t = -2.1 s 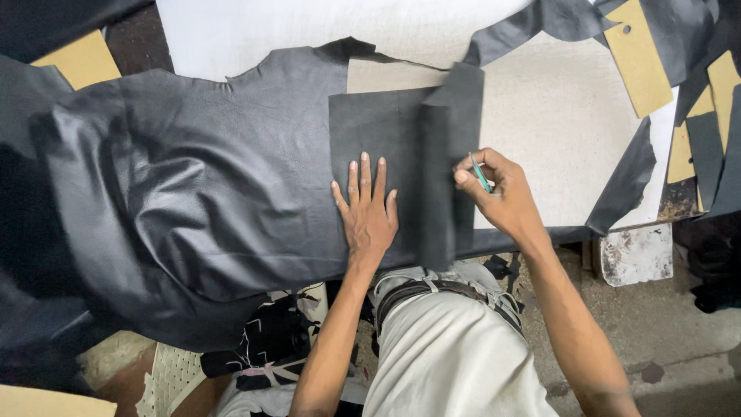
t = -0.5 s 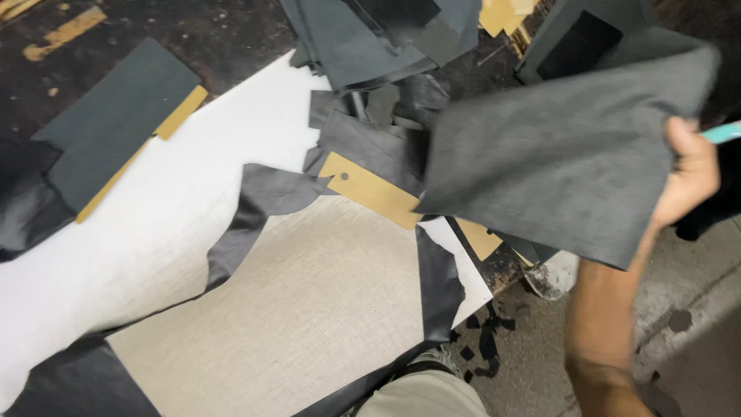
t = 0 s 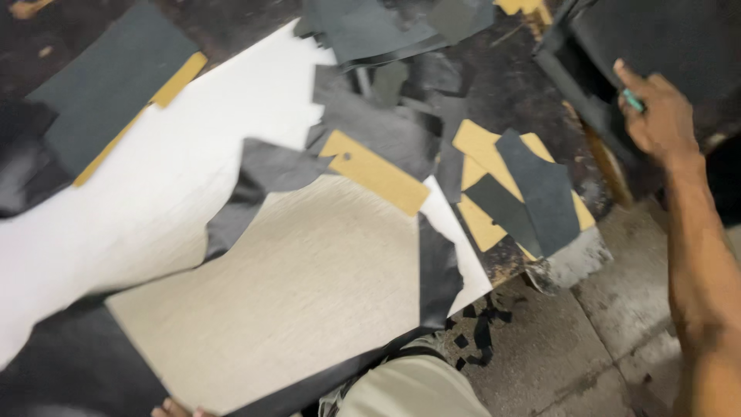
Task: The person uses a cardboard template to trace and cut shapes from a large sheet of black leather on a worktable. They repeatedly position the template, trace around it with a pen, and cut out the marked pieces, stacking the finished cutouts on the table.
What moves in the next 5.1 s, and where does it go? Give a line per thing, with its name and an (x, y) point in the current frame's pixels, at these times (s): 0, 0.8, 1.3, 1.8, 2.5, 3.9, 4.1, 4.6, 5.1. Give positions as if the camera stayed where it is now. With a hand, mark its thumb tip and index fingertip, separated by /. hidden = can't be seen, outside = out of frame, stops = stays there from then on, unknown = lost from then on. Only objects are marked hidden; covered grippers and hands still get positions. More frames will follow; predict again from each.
teal craft knife: (633, 101) (178, 314) (229, 247) (286, 174) (357, 263) (403, 231) (358, 294) (364, 288) (361, 282)
folded dark grey leather panel: (660, 46) hidden hidden (550, 114) stops
rectangular cardboard template with hole: (376, 173) (376, 173) (376, 173) (376, 173) (376, 173) (351, 203) (297, 296) (289, 300) (287, 307)
long irregular black leather strip: (249, 185) (249, 185) (249, 185) (248, 197) (294, 277) (302, 286) (333, 311) stops
right hand: (635, 103)/(623, 76) (192, 323)/(181, 309) (168, 297)/(131, 270) (277, 183)/(289, 172) (341, 269)/(364, 281) (391, 232)/(402, 194) (352, 281)/(338, 253) (347, 285)/(343, 256) (346, 285)/(345, 258)

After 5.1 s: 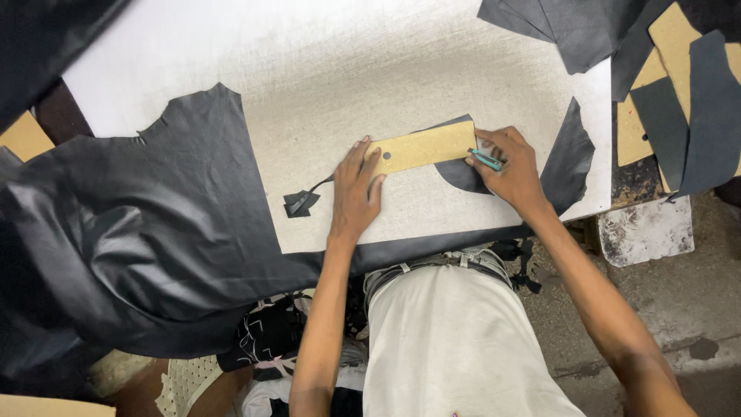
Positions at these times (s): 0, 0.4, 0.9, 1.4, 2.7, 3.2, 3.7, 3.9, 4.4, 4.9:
teal craft knife: (485, 160) (449, 132) (564, 121) (477, 130) hidden (500, 139) (489, 156) (490, 180) (496, 184) (497, 182)
rectangular cardboard template with hole: (423, 148) (426, 146) (411, 146) (419, 147) (419, 150) (419, 150) (421, 158) (422, 177) stops
left hand: (383, 178)/(379, 149) (437, 193)/(421, 165) (449, 189)/(435, 150) (449, 182)/(446, 137) (418, 149)/(417, 130) (342, 322)/(351, 312) (365, 179)/(362, 171) (368, 199)/(366, 193) stops
right hand: (467, 158)/(476, 130) (399, 153)/(378, 132) (502, 137)/(482, 114) (479, 140)/(481, 128) (409, 234)/(406, 225) (496, 148)/(497, 142) (472, 158)/(476, 150) (473, 181)/(476, 176) stops

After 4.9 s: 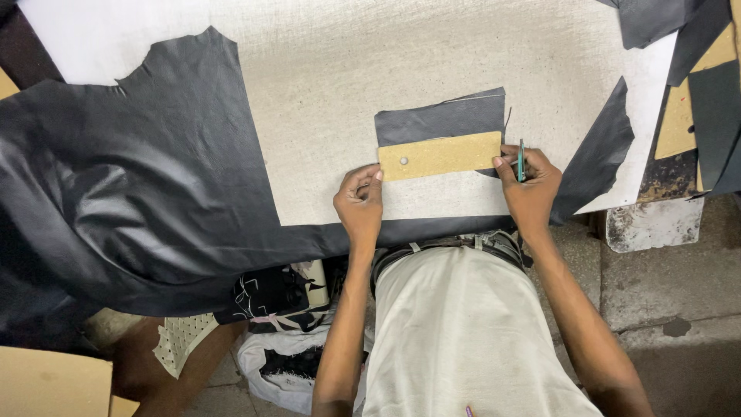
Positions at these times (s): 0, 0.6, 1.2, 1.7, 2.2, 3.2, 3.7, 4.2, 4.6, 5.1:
teal craft knife: (521, 162) (521, 162) (520, 159) (517, 169) (420, 143) (620, 158) (513, 88) (668, 76) (633, 74) (649, 136)
rectangular cardboard template with hole: (440, 155) (440, 156) (437, 157) (439, 155) (430, 157) (441, 156) (449, 156) (428, 151) (576, 54) (663, 38)
long irregular black leather strip: (440, 118) (440, 118) (440, 118) (440, 118) (440, 118) (440, 118) (436, 111) (584, 4) stops
roughly triangular black leather piece: (596, 151) (596, 151) (596, 151) (596, 151) (596, 151) (596, 151) (596, 151) (596, 151) (596, 151) (612, 154)
small curved leather scrap: hidden hidden hidden hidden hidden hidden (504, 154) (504, 154) (504, 154) (492, 168)
left hand: (380, 174)/(380, 167) (381, 177)/(380, 167) (391, 188)/(383, 166) (385, 183)/(381, 160) (433, 198)/(407, 161) (435, 197)/(432, 165) (435, 183)/(430, 147) (428, 172)/(422, 176) (480, 125)/(463, 102) (464, 160)/(469, 153)
right hand: (497, 159)/(501, 151) (496, 160)/(502, 148) (497, 158)/(505, 141) (490, 168)/(500, 147) (438, 155)/(422, 128) (549, 149)/(534, 129) (493, 96)/(507, 99) (633, 63)/(644, 56) (605, 67)/(598, 55) (611, 137)/(629, 130)

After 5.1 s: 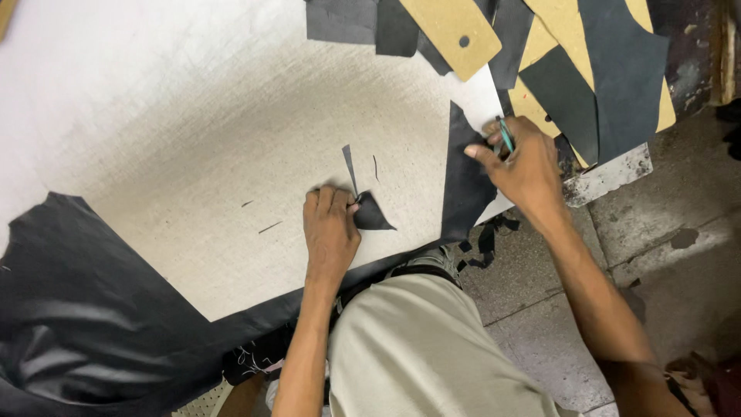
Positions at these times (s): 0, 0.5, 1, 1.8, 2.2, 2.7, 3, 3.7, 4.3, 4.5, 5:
teal craft knife: (506, 136) (465, 143) (453, 196) (500, 187) (522, 178) (440, 181) (420, 188) (276, 157) (243, 152) (272, 174) (268, 178)
roughly triangular black leather piece: (465, 174) (449, 200) (408, 195) (411, 179) (412, 178) (373, 188) (352, 209) (218, 205) (229, 192) (229, 195) (258, 168)
left hand: (351, 205)/(352, 199) (250, 321)/(251, 317) (393, 177)/(382, 146) (380, 144)/(374, 139) (378, 142)/(371, 142) (334, 180)/(331, 174) (309, 213)/(314, 213) (184, 237)/(174, 227) (280, 213)/(242, 187) (273, 225)/(236, 205) (284, 223)/(256, 201)
right hand: (472, 147)/(489, 132) (439, 159)/(443, 149) (466, 201)/(446, 188) (464, 219)/(437, 211) (481, 206)/(458, 199) (413, 203)/(433, 186) (393, 198)/(400, 188) (255, 168)/(260, 164) (258, 162)/(242, 145) (238, 200)/(205, 197) (239, 205)/(208, 201)

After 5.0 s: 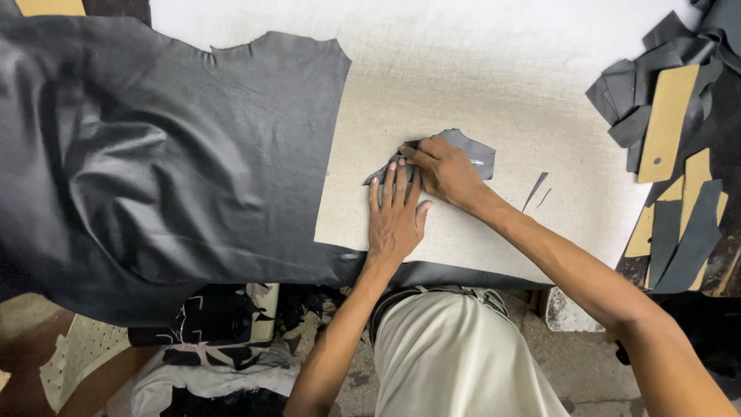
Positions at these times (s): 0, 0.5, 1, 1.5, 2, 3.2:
teal craft knife: (476, 162) (494, 170) (539, 179) (463, 188) (385, 160) (491, 175)
roughly triangular black leather piece: (461, 151) (432, 154) (434, 161) (436, 157) (441, 159) (439, 168)
left hand: (431, 203)/(417, 173) (433, 208)/(422, 175) (466, 220)/(466, 181) (430, 197)/(435, 180) (380, 167)/(371, 175) (385, 159)/(381, 161)
right hand: (417, 166)/(402, 146) (442, 177)/(425, 150) (487, 183)/(472, 155) (462, 195)/(460, 183) (384, 177)/(387, 163) (470, 171)/(478, 175)

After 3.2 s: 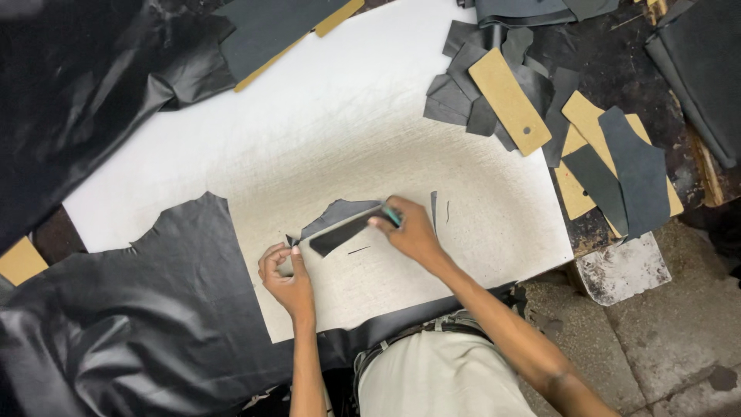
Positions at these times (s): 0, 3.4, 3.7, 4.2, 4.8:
teal craft knife: (391, 214) (483, 202) (495, 205) (478, 203) (460, 201)
large black leather hide: (133, 324) (125, 358) (111, 384) (116, 355) (121, 364)
small jagged leather trimming: (338, 212) (338, 212) (338, 212) (338, 264) hidden
left hand: (299, 248)/(296, 251) (12, 308)/outside (193, 314)/(164, 300) (302, 314)/(281, 298) (303, 312)/(292, 294)
right hand: (370, 222)/(382, 220) (460, 211)/(478, 214) (467, 206)/(479, 210) (364, 184)/(387, 193) (444, 202)/(467, 213)

